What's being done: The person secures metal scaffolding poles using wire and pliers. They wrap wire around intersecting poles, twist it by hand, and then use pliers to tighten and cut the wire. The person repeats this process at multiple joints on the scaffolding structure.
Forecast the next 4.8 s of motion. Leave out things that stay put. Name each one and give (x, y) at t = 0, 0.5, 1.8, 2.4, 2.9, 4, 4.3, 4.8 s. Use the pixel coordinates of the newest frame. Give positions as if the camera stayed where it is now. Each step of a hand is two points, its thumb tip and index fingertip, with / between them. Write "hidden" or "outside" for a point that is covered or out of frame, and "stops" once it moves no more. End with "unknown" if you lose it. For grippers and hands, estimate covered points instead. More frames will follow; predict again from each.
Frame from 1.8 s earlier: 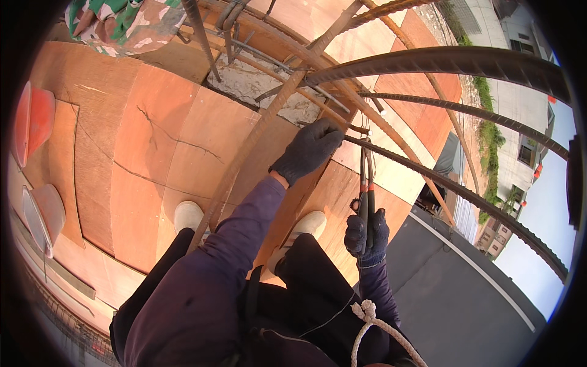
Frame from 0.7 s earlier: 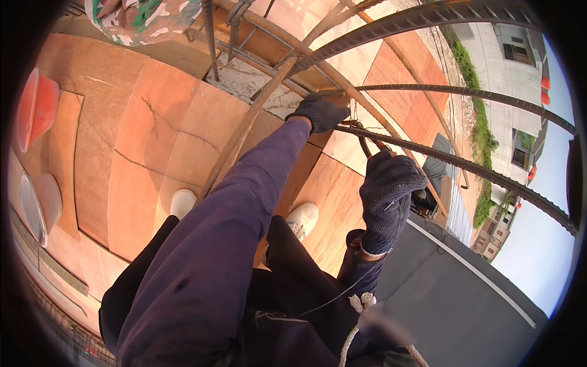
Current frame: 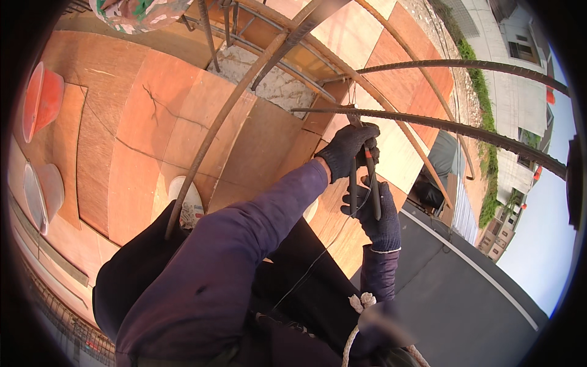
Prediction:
black pincer pliers with orange bands: (361, 158) (358, 154) (346, 151) (343, 156) (374, 146) (357, 167) (358, 160) (370, 143)
long thin tie wire: (338, 234) (328, 244) (318, 225) (317, 233) (372, 241) (341, 241) (343, 234) (379, 234)
left hand: (376, 126)/(373, 135) (375, 135)/(365, 138) (365, 122)/(362, 132) (329, 96)/(325, 88) (325, 101)/(314, 100) (369, 142)/(365, 148) (373, 138)/(359, 150) (317, 94)/(313, 78)
right hand: (387, 180)/(360, 178) (337, 185)/(360, 168) (355, 163)/(335, 164) (358, 171)/(328, 170) (404, 147)/(368, 150) (373, 183)/(342, 191) (362, 189)/(343, 183) (398, 163)/(366, 167)

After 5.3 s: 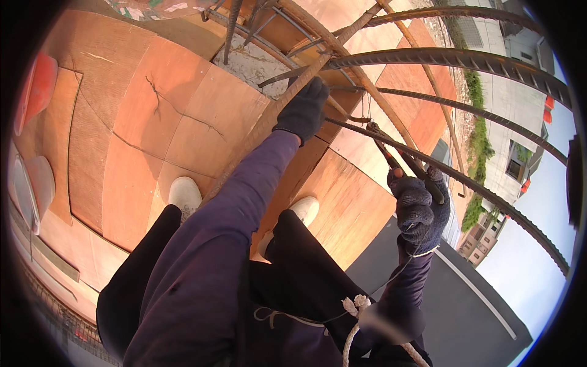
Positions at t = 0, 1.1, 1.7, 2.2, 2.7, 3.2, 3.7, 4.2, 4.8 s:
black pincer pliers with orange bands: (396, 157) (356, 160) (351, 160) (345, 159) (358, 160) (359, 161) (354, 158) (356, 161) (366, 166)
long thin tie wire: (408, 260) (340, 235) (326, 234) (339, 229) (338, 226) (337, 228) (339, 227) (343, 228) (349, 231)
left hand: (322, 113)/(324, 88) (375, 147)/(362, 151) (365, 146)/(360, 145) (357, 138)/(351, 147) (365, 134)/(362, 145) (365, 135)/(371, 142) (365, 132)/(365, 143) (367, 133)/(367, 147) (330, 115)/(327, 108)
right hand: (436, 172)/(396, 169) (336, 187)/(338, 173) (350, 173)/(349, 158) (356, 172)/(356, 169) (369, 172)/(368, 170) (364, 174)/(363, 170) (354, 168)/(345, 158) (358, 170)/(349, 160) (358, 182)/(353, 176)

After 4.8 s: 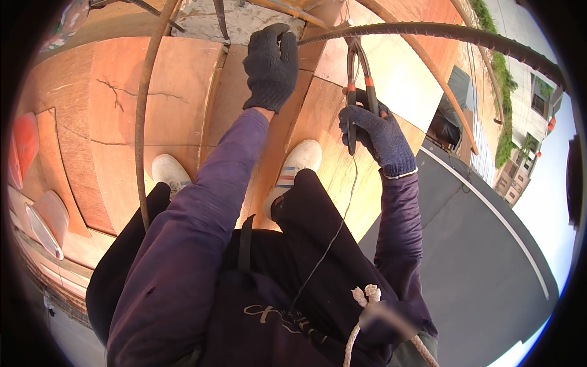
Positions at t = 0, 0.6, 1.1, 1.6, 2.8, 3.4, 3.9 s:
black pincer pliers with orange bands: (360, 86) (403, 71) (386, 82) (368, 92) (369, 90) (365, 91) (401, 64)
long thin tie wire: (356, 174) (431, 175) (393, 181) (343, 179) (367, 216) (338, 183) (429, 165)
left hand: (297, 37)/(294, 31) (303, 30)/(299, 18) (374, 51)/(390, 60) (376, 58)/(375, 69) (346, 55)/(359, 62) (370, 59)/(368, 75) (293, 31)/(294, 13)
right hand: (354, 108)/(348, 102) (406, 90)/(406, 96) (407, 91)/(381, 109) (361, 122)/(359, 118) (408, 123)/(372, 112) (354, 138)/(364, 115) (428, 82)/(402, 102)

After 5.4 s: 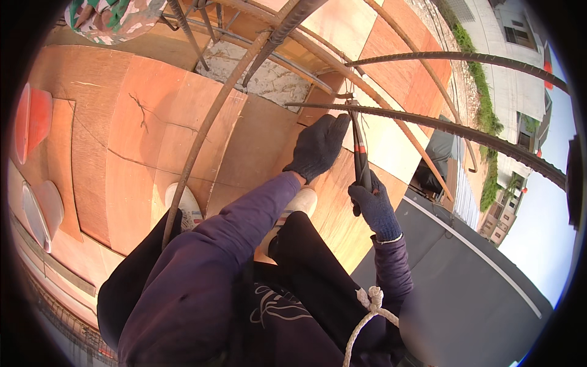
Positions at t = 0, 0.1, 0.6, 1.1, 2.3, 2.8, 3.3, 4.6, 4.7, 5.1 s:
black pincer pliers with orange bands: (360, 150) (364, 148) (390, 135) (353, 153) (350, 150) (353, 149) (348, 147) (354, 142) (355, 141) (365, 144)
long thin tie wire: hidden hidden (435, 216) hidden hidden hidden (342, 180) (344, 184) (345, 184) (346, 205)
left hand: (348, 122)/(337, 128) (322, 103)/(315, 94) (309, 99)/(308, 78) (358, 127)/(362, 139) (360, 122)/(356, 125) (364, 134)/(350, 126) (367, 124)/(365, 129) (361, 107)/(363, 116) (361, 107)/(363, 116) (376, 110)/(371, 120)
right hand: (351, 187)/(352, 171) (360, 188)/(356, 175) (421, 155)/(392, 169) (364, 186)/(343, 185) (331, 179)/(356, 165) (356, 177)/(339, 171) (361, 165)/(332, 162) (380, 157)/(343, 151) (376, 158)/(343, 151) (377, 165)/(355, 165)

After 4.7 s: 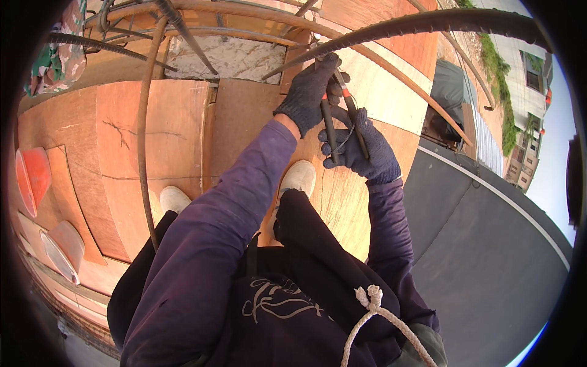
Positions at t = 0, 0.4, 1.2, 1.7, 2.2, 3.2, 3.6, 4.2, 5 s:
black pincer pliers with orange bands: (336, 96) (343, 95) (350, 75) (342, 95) (356, 74) (333, 95) (314, 151) (320, 146) (333, 142)
long thin tie wire: (339, 147) (342, 170) (389, 181) (360, 190) (455, 188) (339, 191) (333, 212) (358, 152) (358, 152)
left hand: (331, 56)/(340, 66) (349, 55)/(347, 67) (344, 46)/(357, 55) (352, 62)/(355, 72) (326, 72)/(348, 83) (351, 68)/(337, 81) (323, 133)/(316, 136) (314, 139)/(312, 132) (265, 79)/(252, 61)
right hand: (364, 109)/(326, 111) (365, 117)/(341, 123) (389, 91)/(367, 110) (337, 135)/(355, 115) (378, 105)/(371, 113) (314, 129)/(317, 132) (318, 171)/(309, 168) (331, 162)/(326, 154) (307, 70)/(325, 52)

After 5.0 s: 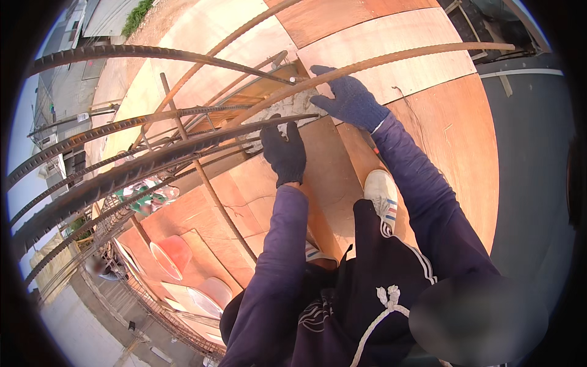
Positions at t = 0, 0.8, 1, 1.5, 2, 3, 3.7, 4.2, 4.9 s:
left hand: (300, 125)/(283, 118) (305, 112)/(296, 113) (305, 116)/(296, 113) (306, 114)/(291, 99) (306, 113)/(290, 97) (308, 111)/(293, 113) stops
right hand: (317, 101)/(320, 74) (294, 114)/(306, 100) (298, 118)/(307, 94) (299, 71)/(295, 61) (291, 77)/(289, 59) (283, 68)/(288, 64) (281, 55)/(282, 60) (293, 55)/(290, 68) (311, 98)/(308, 94)

